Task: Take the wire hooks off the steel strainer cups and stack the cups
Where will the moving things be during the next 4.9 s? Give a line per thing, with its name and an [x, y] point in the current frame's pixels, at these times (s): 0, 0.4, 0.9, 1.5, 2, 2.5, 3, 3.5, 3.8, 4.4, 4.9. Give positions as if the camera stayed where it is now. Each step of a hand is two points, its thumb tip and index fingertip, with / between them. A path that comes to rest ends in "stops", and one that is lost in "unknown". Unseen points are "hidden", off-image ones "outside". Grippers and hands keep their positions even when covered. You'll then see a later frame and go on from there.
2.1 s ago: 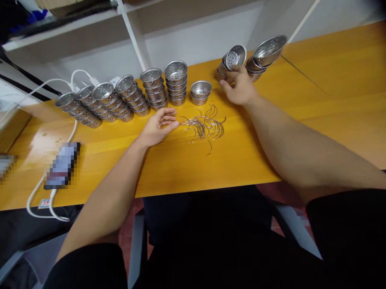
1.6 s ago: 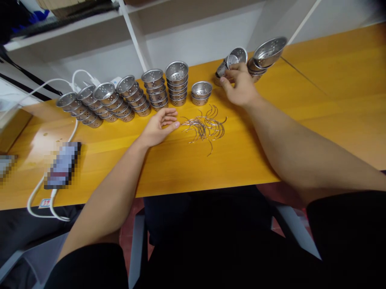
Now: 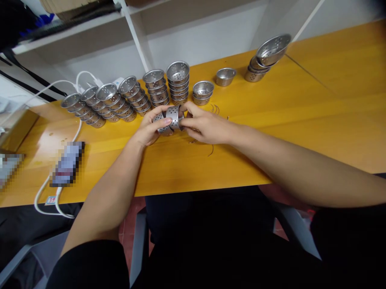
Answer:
perforated steel strainer cup: [175, 117] [174, 112] [175, 115] [176, 113] [209, 75] [202, 83] [202, 83] [199, 80] stops
perforated steel strainer cup: [161, 123] [160, 119] [161, 119] [162, 119] [166, 119] [167, 120] [175, 122] [176, 115] [172, 113] [174, 115] [173, 112]
left hand: [172, 122]/[173, 110] [172, 120]/[170, 104] [175, 119]/[172, 107] [173, 113]/[170, 109] [176, 124]/[172, 106] [181, 124]/[174, 109] [177, 109]/[181, 114] [183, 131]/[174, 104] [181, 125]/[174, 110] [177, 120]/[173, 111] [179, 117]/[168, 109]
right hand: [185, 128]/[179, 133] [183, 127]/[180, 121] [181, 124]/[183, 121] [182, 132]/[178, 111] [203, 90]/[202, 87] [200, 97]/[199, 93] [198, 96]/[198, 78] [199, 89]/[204, 78] [187, 125]/[177, 125] [181, 130]/[181, 122] [181, 119]/[188, 115]

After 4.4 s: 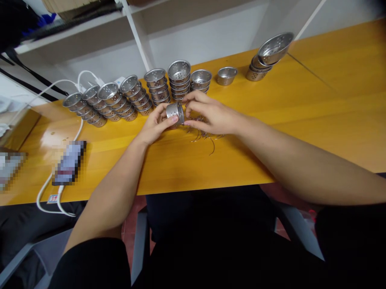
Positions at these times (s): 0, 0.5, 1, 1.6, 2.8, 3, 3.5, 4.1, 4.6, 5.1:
perforated steel strainer cup: [175, 114] [173, 111] [174, 110] [210, 68] [201, 73] stops
perforated steel strainer cup: [227, 76] [227, 76] [227, 76] [227, 76] [227, 76] [220, 78] [186, 97] [177, 119] [177, 119] [170, 111]
left hand: [178, 119]/[174, 110] [180, 116]/[169, 108] [179, 119]/[170, 107] [179, 121]/[176, 110] [181, 125]/[177, 116] [181, 125]/[178, 114] [177, 117]/[179, 103] [186, 135]/[181, 112] [186, 135]/[182, 111] [174, 111]/[170, 108]
right hand: [182, 129]/[182, 121] [182, 119]/[189, 114] [189, 124]/[192, 116] [209, 84]/[211, 82] [234, 68]/[226, 63] [228, 87]/[224, 84] [189, 115]/[198, 111] [183, 130]/[191, 125] [184, 130]/[191, 124] [195, 127]/[200, 122]

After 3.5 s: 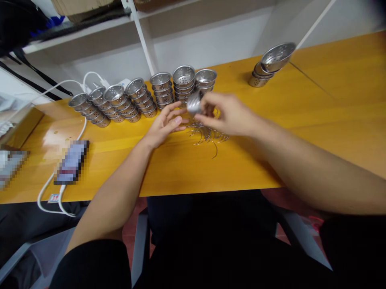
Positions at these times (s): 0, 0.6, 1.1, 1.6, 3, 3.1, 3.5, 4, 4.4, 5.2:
perforated steel strainer cup: [195, 102] [183, 122] [183, 122] [175, 114] [206, 68] stops
perforated steel strainer cup: [278, 57] [278, 57] [278, 57] [278, 57] [278, 57] [278, 57] [278, 57] [291, 33] [180, 114] [181, 120]
left hand: [181, 120]/[183, 106] [189, 138]/[185, 114] [189, 138]/[185, 113] [178, 114]/[174, 110] [186, 128]/[184, 117] [186, 128]/[184, 117] [185, 128]/[183, 117] [185, 129]/[183, 118] [183, 122]/[182, 111] [186, 129]/[182, 112]
right hand: [193, 119]/[202, 115] [187, 132]/[194, 128] [187, 133]/[195, 127] [198, 130]/[203, 125] [202, 80]/[203, 82] unknown

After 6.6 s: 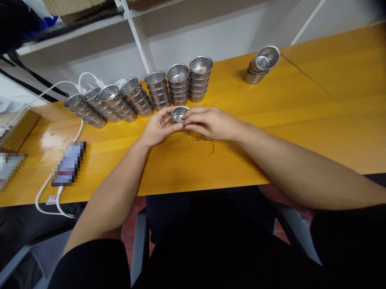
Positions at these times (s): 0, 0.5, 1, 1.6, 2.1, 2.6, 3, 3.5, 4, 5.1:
perforated steel strainer cup: [180, 115] [220, 91] [219, 89] [219, 89] [219, 89] [219, 89] [219, 89] [219, 89] [219, 89] hidden
perforated steel strainer cup: [267, 58] [267, 58] [262, 59] [275, 40] [183, 109] [178, 113] [179, 115] [173, 112] [199, 96] [217, 81]
left hand: [180, 129]/[178, 109] [179, 123]/[177, 113] [177, 124]/[175, 112] [177, 123]/[174, 112] [169, 115]/[173, 105] [174, 119]/[173, 104] [177, 124]/[174, 105] [173, 113]/[166, 108] [177, 122]/[175, 110] [179, 123]/[176, 113]
right hand: [187, 127]/[182, 126] [220, 98]/[218, 100] [247, 70]/[246, 58] [266, 61]/[262, 52] [177, 125]/[171, 124] [180, 129]/[179, 127] [180, 126]/[185, 123] [189, 124]/[194, 121] [199, 108]/[196, 108] [208, 91]/[211, 94]

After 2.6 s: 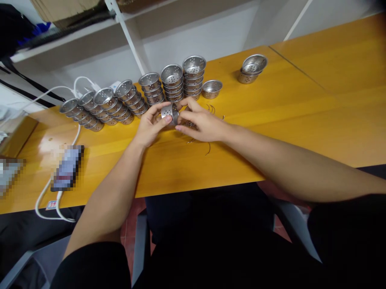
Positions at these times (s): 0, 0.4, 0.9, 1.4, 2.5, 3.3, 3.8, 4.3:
perforated steel strainer cup: [169, 115] [171, 116] [167, 113] [189, 97] [211, 81] stops
perforated steel strainer cup: [255, 64] [255, 64] [255, 64] [255, 64] [255, 64] [257, 66] [198, 70] [170, 115]
perforated steel strainer cup: [247, 78] [247, 78] [247, 78] [247, 78] [247, 78] [246, 79] [189, 87] [159, 120]
left hand: [170, 120]/[169, 105] [173, 125]/[169, 105] [168, 114]/[162, 109] [173, 123]/[171, 111] [175, 124]/[172, 114] [175, 125]/[173, 114] [171, 123]/[171, 107] [171, 127]/[169, 111]
right hand: [176, 129]/[175, 127] [176, 126]/[181, 124] [186, 124]/[190, 121] [194, 108]/[192, 108] [204, 90]/[207, 93] [243, 83]/[245, 77] [194, 96]/[195, 98] [175, 133]/[168, 128]

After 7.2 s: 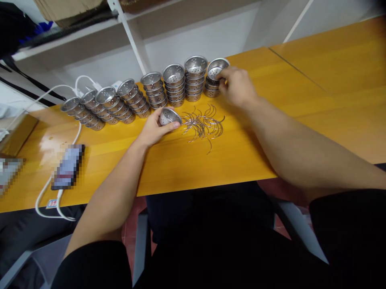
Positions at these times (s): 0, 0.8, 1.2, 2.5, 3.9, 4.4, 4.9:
perforated steel strainer cup: [170, 119] [170, 119] [170, 119] [171, 118] [199, 80] [222, 65] [218, 67]
right hand: [207, 84]/[215, 83] [205, 90]/[216, 88] [206, 85]/[220, 87] [180, 128]/[181, 126] [196, 98]/[195, 98] [212, 77]/[211, 80] [214, 82]/[212, 83]

